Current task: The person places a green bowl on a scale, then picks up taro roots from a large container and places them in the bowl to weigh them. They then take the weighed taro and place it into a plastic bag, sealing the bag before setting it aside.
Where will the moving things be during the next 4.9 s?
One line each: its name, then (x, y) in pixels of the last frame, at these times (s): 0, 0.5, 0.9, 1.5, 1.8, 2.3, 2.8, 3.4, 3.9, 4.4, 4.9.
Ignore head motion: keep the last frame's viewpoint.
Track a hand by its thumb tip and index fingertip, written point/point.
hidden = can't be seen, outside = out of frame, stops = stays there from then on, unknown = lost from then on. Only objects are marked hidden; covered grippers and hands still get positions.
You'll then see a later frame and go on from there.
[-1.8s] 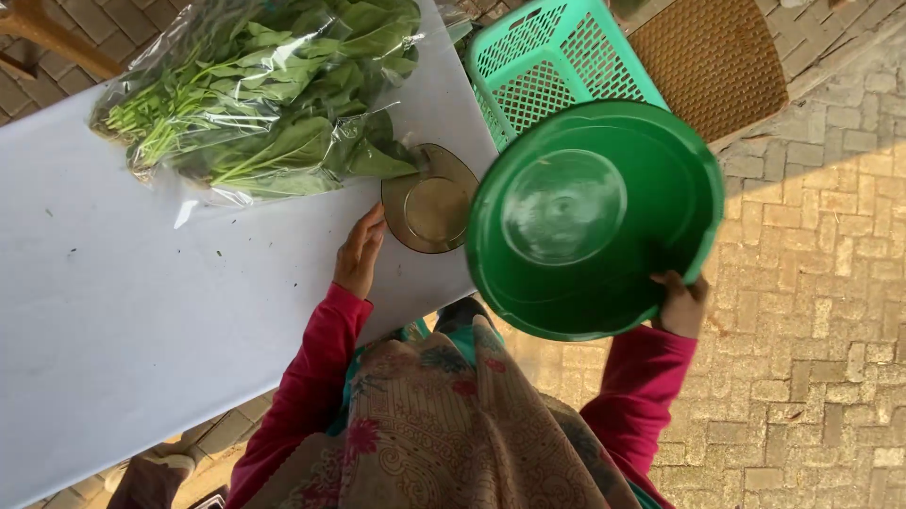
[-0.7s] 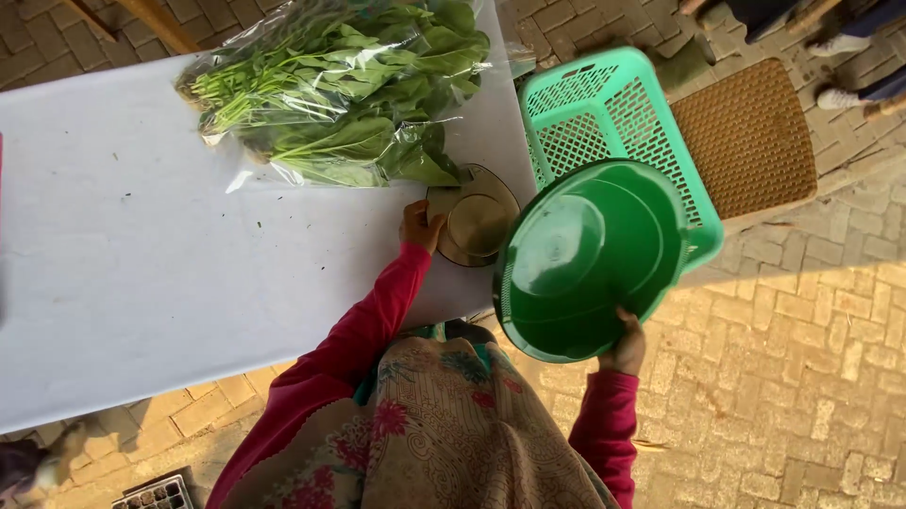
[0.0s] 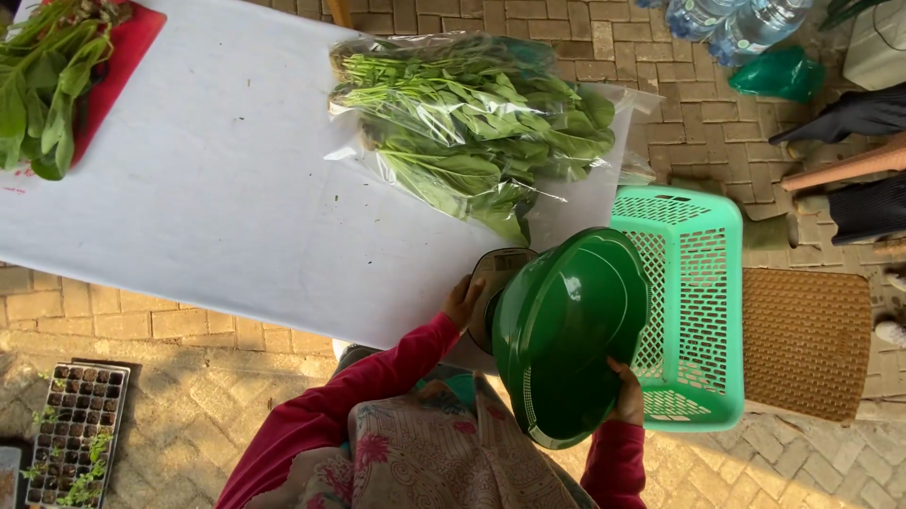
green plastic bowl: (571, 336) (507, 265) (218, 248) outside outside outside outside outside outside outside outside
silver digital kitchen scale: (491, 290) (296, 278) (72, 355) outside outside outside outside outside outside outside outside
left hand: (481, 282)/(477, 278) (237, 278)/(256, 269) (23, 391)/(38, 375) outside outside outside outside outside outside outside outside
right hand: (611, 361)/(600, 352) (517, 266)/(508, 253) (202, 224)/(200, 221) outside outside outside outside outside outside outside outside

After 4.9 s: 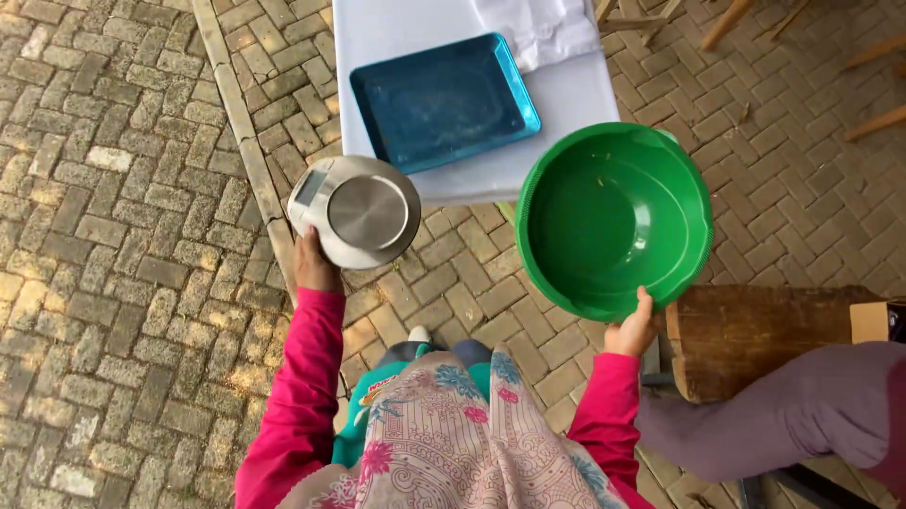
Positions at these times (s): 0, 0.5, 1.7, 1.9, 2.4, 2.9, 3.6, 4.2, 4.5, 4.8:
green plastic bowl: (613, 221) (645, 66) outside outside outside stops
silver digital kitchen scale: (355, 212) (386, 11) outside outside outside outside hidden hidden hidden hidden
left hand: (324, 243)/(312, 227) (357, 19)/(359, 20) (320, 40)/(330, 43) (261, 106)/(270, 110) (220, 56)/(229, 60) outside outside outside stops
right hand: (642, 288)/(649, 278) (664, 123)/(666, 120) outside outside outside outside outside outside outside outside

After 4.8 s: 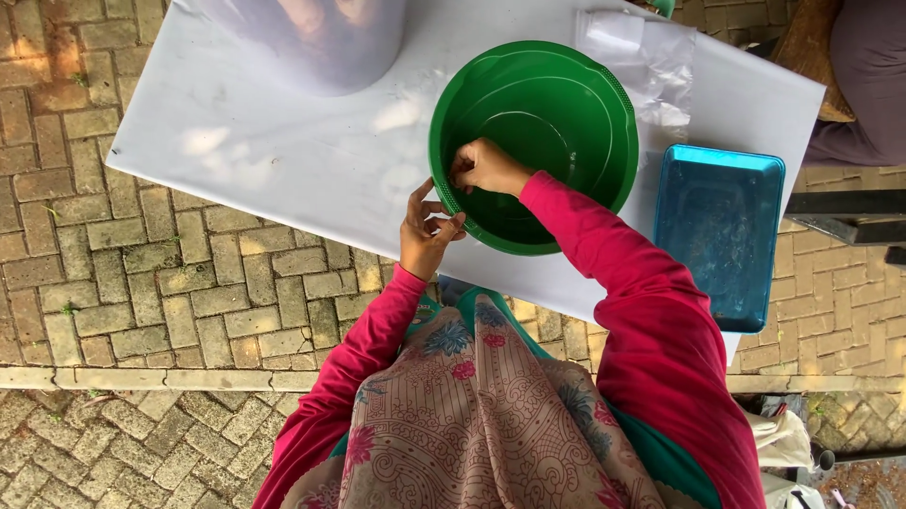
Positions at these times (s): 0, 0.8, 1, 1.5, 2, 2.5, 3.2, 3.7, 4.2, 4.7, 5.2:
green plastic bowl: (534, 147) (531, 153) (529, 152) (522, 141) (502, 96) (493, 105) (500, 101) (508, 93) (515, 71) (505, 79) (510, 69)
silver digital kitchen scale: hidden hidden hidden hidden (493, 195) hidden hidden hidden (485, 175) (481, 183) (489, 185)
left hand: (461, 218)/(434, 178) (453, 207)/(432, 165) (450, 192)/(431, 151) (433, 176)/(418, 141) (420, 136)/(401, 104) (386, 122)/(394, 129) (406, 108)/(429, 103) (404, 100)/(435, 99) (428, 83)/(432, 72) (416, 91)/(420, 78) (421, 91)/(425, 75)
right hand: (457, 182)/(453, 176) (613, 369)/(614, 372) (599, 397)/(606, 409) (545, 217)/(549, 204) (529, 179)/(535, 167) (533, 169)/(536, 164) (555, 141)/(565, 123) (551, 181)/(553, 165) (518, 177)/(531, 158) (514, 182)/(534, 161) (543, 184)/(536, 185)

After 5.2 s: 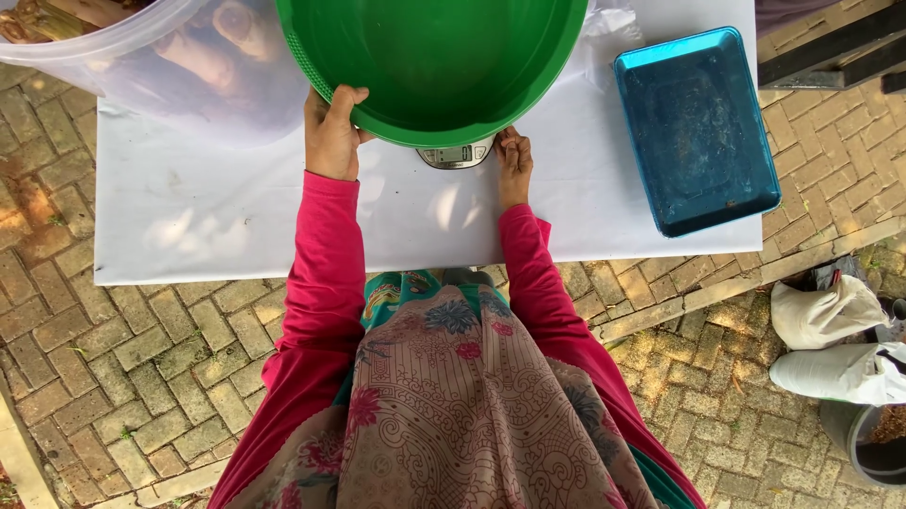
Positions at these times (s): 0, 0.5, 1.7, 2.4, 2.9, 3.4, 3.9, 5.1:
green plastic bowl: (432, 37) (434, 28) (435, 37) (444, 44) (444, 54) (446, 64) stops
left hand: (354, 90)/(353, 74) (363, 92)/(361, 80) (368, 95)/(369, 83) (375, 102)/(373, 84) (379, 110)/(378, 103) (387, 115)/(385, 107) (354, 107)/(355, 102) (377, 205)/(364, 179)
right hand: (512, 141)/(506, 144) (545, 146)/(541, 148) (478, 184)/(481, 151) (484, 183)/(500, 144) (485, 184)/(501, 145) (486, 183)/(499, 148) (485, 183)/(498, 148) (483, 188)/(483, 152)

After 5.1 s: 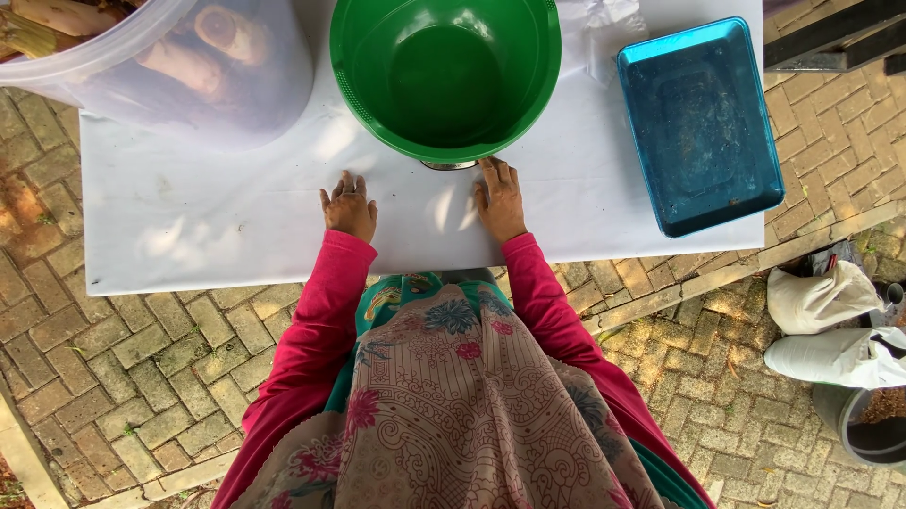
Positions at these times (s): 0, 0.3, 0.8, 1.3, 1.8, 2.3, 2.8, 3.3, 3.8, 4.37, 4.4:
right hand: (480, 187)/(480, 151) (481, 186)/(479, 152) (479, 184)/(478, 158) (481, 184)/(495, 148) (482, 183)/(495, 146) (483, 183)/(495, 148) (484, 183)/(495, 149) (484, 183)/(496, 148) (485, 183)/(495, 149) (498, 180)/(503, 156) (502, 180)/(504, 160)

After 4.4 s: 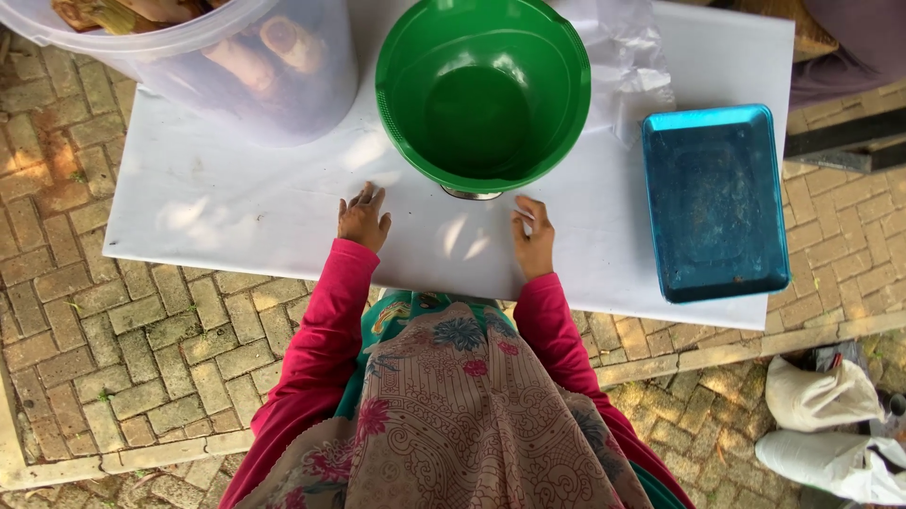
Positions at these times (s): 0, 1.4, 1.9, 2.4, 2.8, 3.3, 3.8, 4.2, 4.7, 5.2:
green plastic bowl: (481, 93) (481, 93) (481, 93) (481, 93) (481, 93) (489, 97) (484, 101) (487, 74) (524, 51) (515, 56)
large brown taro root: hidden outside outside outside (522, 62) (508, 92) (498, 83) (535, 31) stops
left hand: (387, 215)/(381, 188) (221, 173)/(174, 134) (208, 138)/(192, 106) (350, 136)/(332, 91) (417, 146)/(377, 102) (416, 151)/(380, 110) (412, 145)/(382, 100) (414, 142)/(399, 101) (439, 63)/(428, 70) (462, 88)/(461, 97)
right hand: (515, 215)/(521, 197) outside outside outside outside (572, 10)/(572, 19) (554, 12)/(569, 41) (552, 39)/(562, 55) (495, 99)/(518, 109) (582, 99)/(599, 91)

